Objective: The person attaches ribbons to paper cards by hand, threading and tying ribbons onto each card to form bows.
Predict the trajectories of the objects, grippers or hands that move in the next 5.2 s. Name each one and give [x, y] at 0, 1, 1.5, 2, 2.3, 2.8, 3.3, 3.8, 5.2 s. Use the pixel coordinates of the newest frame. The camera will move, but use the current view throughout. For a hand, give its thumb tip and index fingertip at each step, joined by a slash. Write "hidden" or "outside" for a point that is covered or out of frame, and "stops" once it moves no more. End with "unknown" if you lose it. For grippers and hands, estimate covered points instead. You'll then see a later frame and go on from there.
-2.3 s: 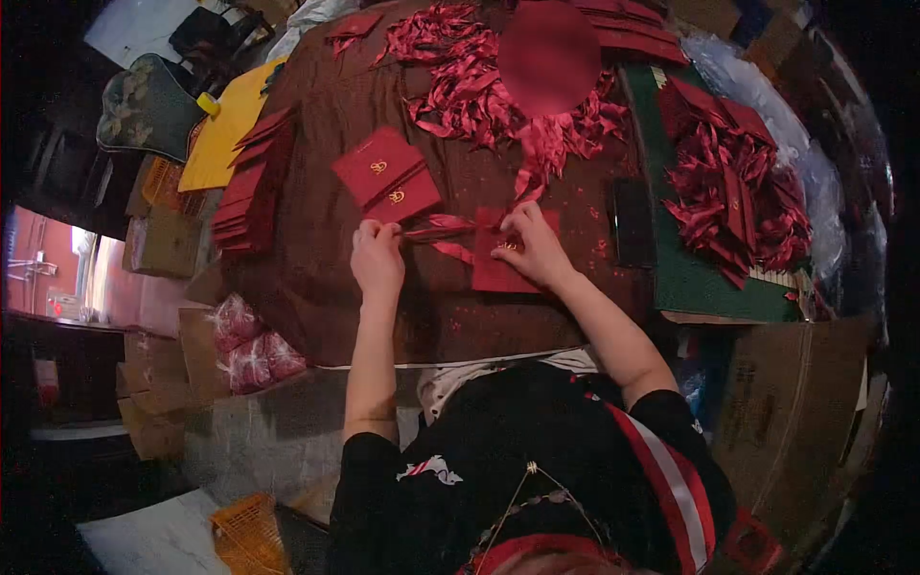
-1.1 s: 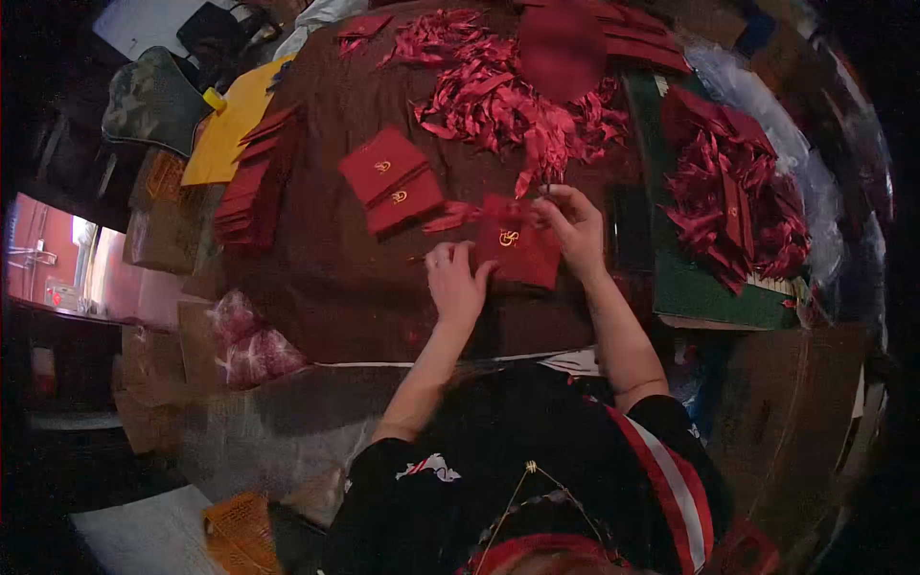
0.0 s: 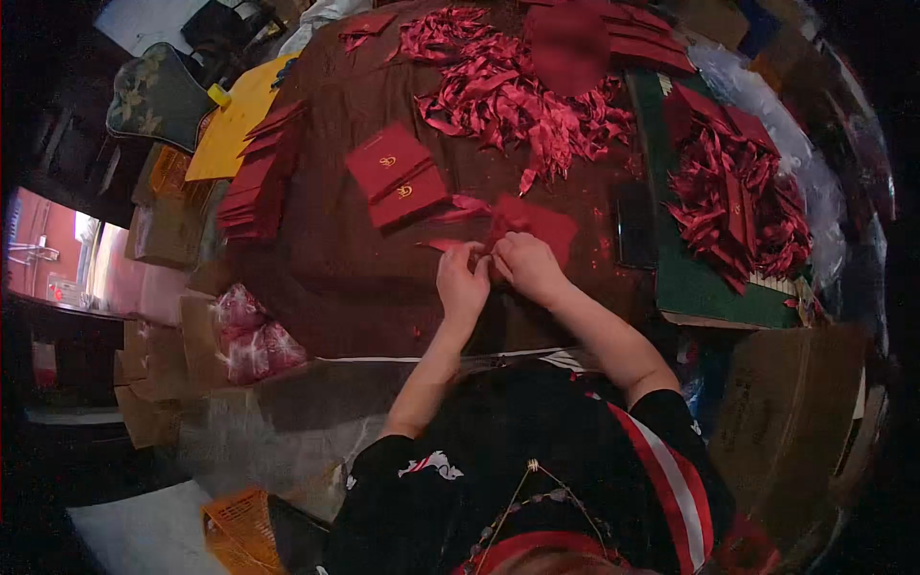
red paper card with gold logo: [530, 236] [524, 236] [523, 233] [538, 232] [535, 232] [533, 254] [748, 202] stops
red paper card with gold logo: [385, 160] [385, 160] [385, 160] [385, 160] [385, 160] [385, 160] [385, 160] [385, 160] [504, 251]
red satin ribbon: [482, 211] [478, 222] [476, 218] [486, 215] [475, 231] [472, 274] [719, 182] hidden hidden
right hand: [495, 259]/[504, 255] [483, 265]/[491, 258] [487, 259]/[492, 253] [502, 253]/[506, 244] [511, 256]/[526, 234] [536, 298]/[519, 271] [760, 237]/[762, 210] [717, 222]/[723, 204] [500, 242]/[505, 234]

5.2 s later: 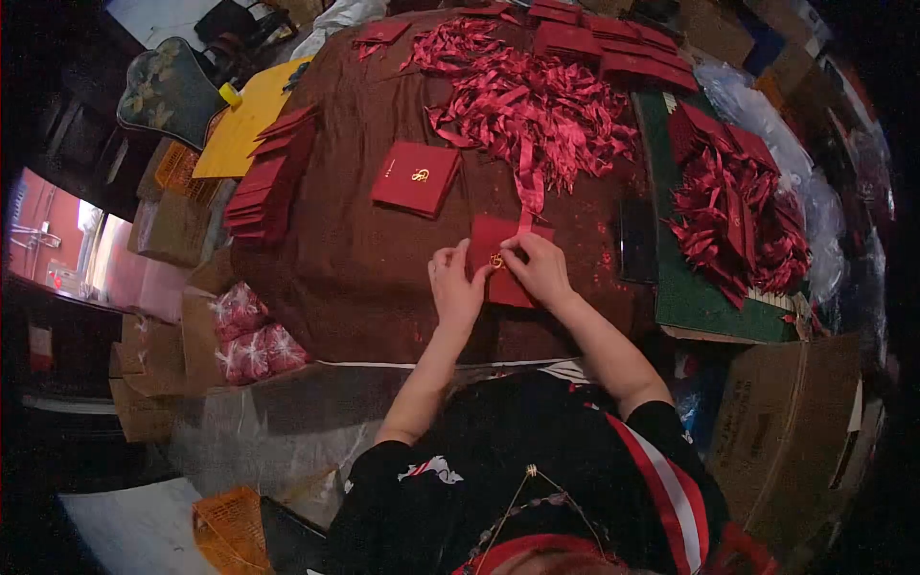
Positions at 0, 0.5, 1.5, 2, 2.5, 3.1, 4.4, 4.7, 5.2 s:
red satin ribbon: [528, 201] [525, 204] [520, 205] [512, 203] [507, 197] [501, 208] [491, 239] [506, 219] [495, 222]
left hand: [488, 270]/[464, 243] [492, 271]/[476, 241] [494, 280]/[480, 249] [493, 275]/[474, 244] [494, 277]/[471, 243] [476, 259]/[471, 249] [505, 290]/[484, 259] [501, 272]/[479, 244] [491, 278]/[474, 254]
right hand: [506, 252]/[510, 245] [499, 248]/[502, 241] [489, 250]/[493, 249] [487, 248]/[491, 249] [487, 249]/[486, 237] [489, 252]/[496, 241] [526, 184]/[519, 174] [541, 191]/[538, 175] [499, 257]/[503, 248]

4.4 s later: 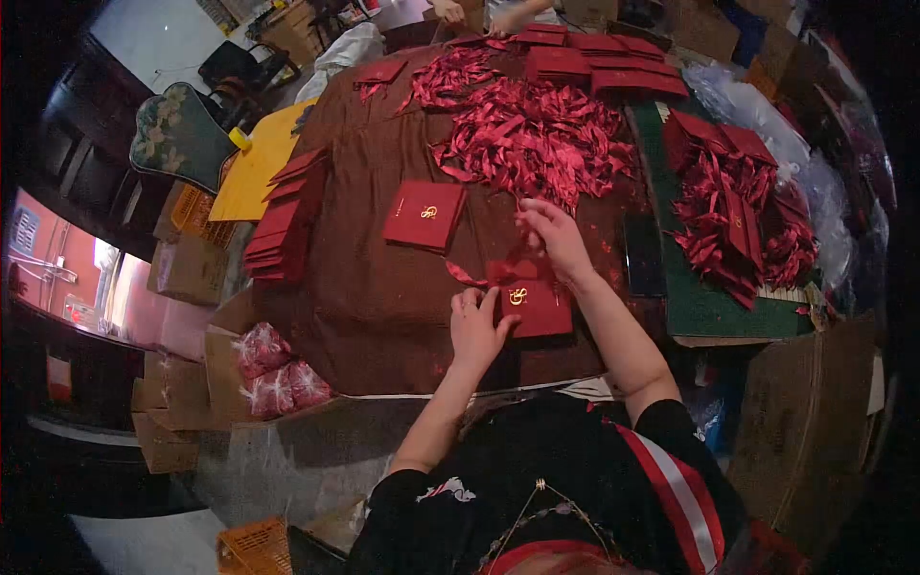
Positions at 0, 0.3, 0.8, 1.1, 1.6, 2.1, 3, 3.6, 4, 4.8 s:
red paper card with gold logo: [530, 299] [529, 283] [526, 278] [526, 277] [524, 278] [524, 280] [529, 280] [501, 295] [521, 307] [517, 309]
red satin ribbon: [499, 269] [511, 249] [502, 252] [503, 254] [501, 259] [499, 259] [438, 308] stops
red satin ribbon: hidden hidden hidden hidden hidden hidden hidden [526, 209] [537, 228] [530, 247]
left hand: [516, 317]/[494, 288] [512, 300]/[489, 275] [503, 307]/[485, 284] [499, 304]/[482, 293] [492, 302]/[485, 291] [480, 302]/[480, 290] [483, 327]/[498, 298] [453, 287]/[452, 279] [489, 269]/[476, 259] [495, 297]/[480, 282]
right hand: [527, 214]/[520, 203] [542, 219]/[537, 204] [509, 285]/[512, 277] [506, 297]/[511, 290] [501, 299]/[504, 294] [498, 303]/[504, 292] [543, 235]/[528, 225] [526, 226]/[524, 219] [514, 273]/[517, 264] [501, 284]/[505, 278]

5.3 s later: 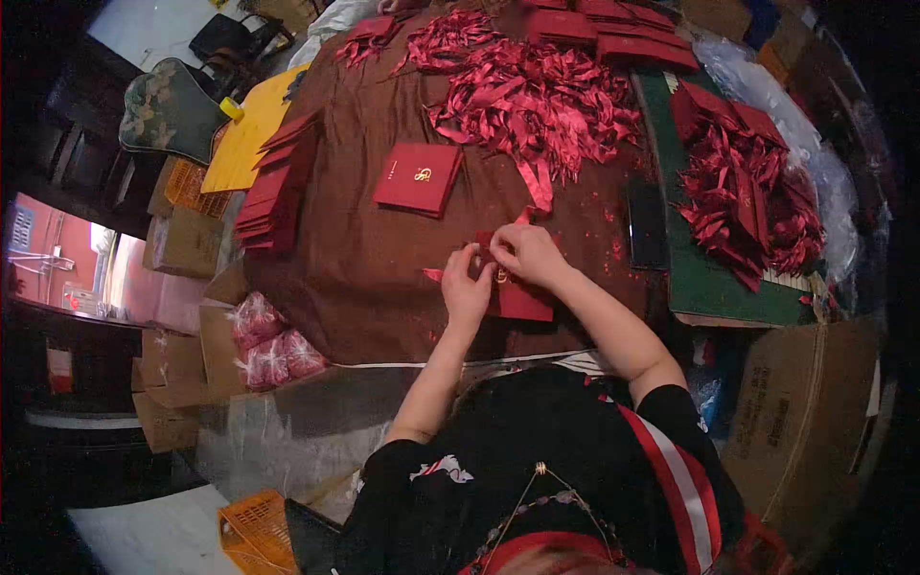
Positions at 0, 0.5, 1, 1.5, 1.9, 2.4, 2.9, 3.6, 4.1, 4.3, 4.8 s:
red paper card with gold logo: [515, 277] [517, 278] [517, 279] [511, 278] [515, 277] [518, 271] [523, 269] [522, 247] stops
red satin ribbon: [528, 214] [531, 216] [525, 219] [527, 213] [503, 245] [502, 221] [501, 223] [485, 224] [482, 223] [482, 223] [473, 229]
left hand: [492, 264]/[478, 247] [491, 264]/[476, 248] [488, 264]/[476, 248] [477, 274]/[475, 248] [470, 256]/[469, 250] [472, 270]/[460, 243] [504, 283]/[487, 256] [500, 270]/[480, 257] [497, 278]/[477, 261] stops
right hand: [494, 252]/[498, 246] [492, 250]/[497, 246] [489, 254]/[495, 251] [489, 256]/[496, 248] [499, 271]/[497, 238] [513, 245]/[516, 218] [511, 166]/[522, 162] [510, 251]/[511, 243] [502, 262]/[501, 253] [499, 267]/[498, 259] [495, 265]/[495, 257]

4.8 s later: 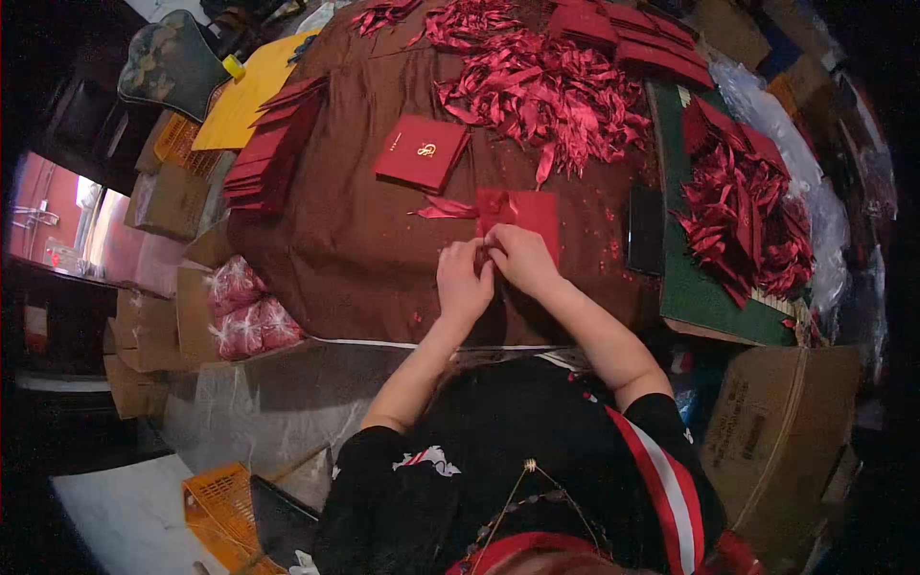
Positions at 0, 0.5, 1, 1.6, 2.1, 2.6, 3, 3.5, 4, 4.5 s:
red paper card with gold logo: [516, 230] [514, 228] [519, 229] [535, 258] [754, 214] [745, 218] stops
red paper card with gold logo: [420, 151] [420, 151] [420, 151] [420, 151] [420, 151] [420, 151] [423, 155] [505, 238] [493, 245] [493, 235]
red satin ribbon: [474, 210] [472, 210] [467, 208] [481, 256] [729, 196] hidden hidden hidden hidden hidden
red satin ribbon: hidden hidden hidden hidden hidden [552, 166] [551, 159] [536, 170] [541, 178] [536, 185]
left hand: [487, 263]/[480, 240] [470, 256]/[474, 237] [455, 239]/[455, 234] [419, 250]/[412, 244] [417, 250]/[412, 244] [429, 229]/[421, 212] [455, 204]/[439, 178] [475, 287]/[489, 268] [473, 284]/[452, 273] [475, 252]/[452, 226]
right hand: [492, 249]/[493, 241] [488, 248]/[488, 231] [494, 245]/[513, 206] [556, 292]/[528, 277] [762, 254]/[766, 228] [648, 210]/[646, 186] [543, 206]/[539, 199] [547, 232]/[548, 222] [531, 248]/[533, 240] [522, 275]/[523, 265]

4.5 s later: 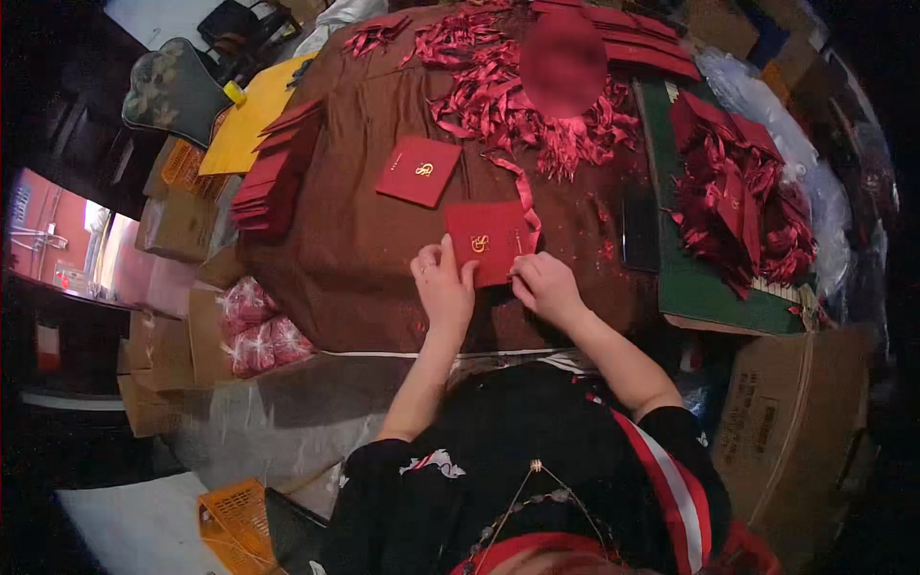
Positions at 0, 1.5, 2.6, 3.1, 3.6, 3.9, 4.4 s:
red paper card with gold logo: [489, 243] [510, 267] [517, 251] [518, 249] [520, 252] [514, 226] [514, 225]
red satin ribbon: [523, 191] [546, 202] [557, 200] [499, 211] [506, 223] [492, 205] [482, 209]
left hand: [471, 260]/[447, 237] [487, 269]/[472, 233] [473, 231]/[477, 222] [440, 239]/[431, 214] [502, 274]/[484, 245] [495, 250]/[468, 232] [484, 258]/[469, 239]
right hand: [517, 280]/[518, 271] [489, 248]/[492, 240] [507, 261]/[508, 239] [513, 261]/[515, 242] [513, 177]/[520, 170] [505, 226]/[508, 219] [492, 246]/[497, 242]

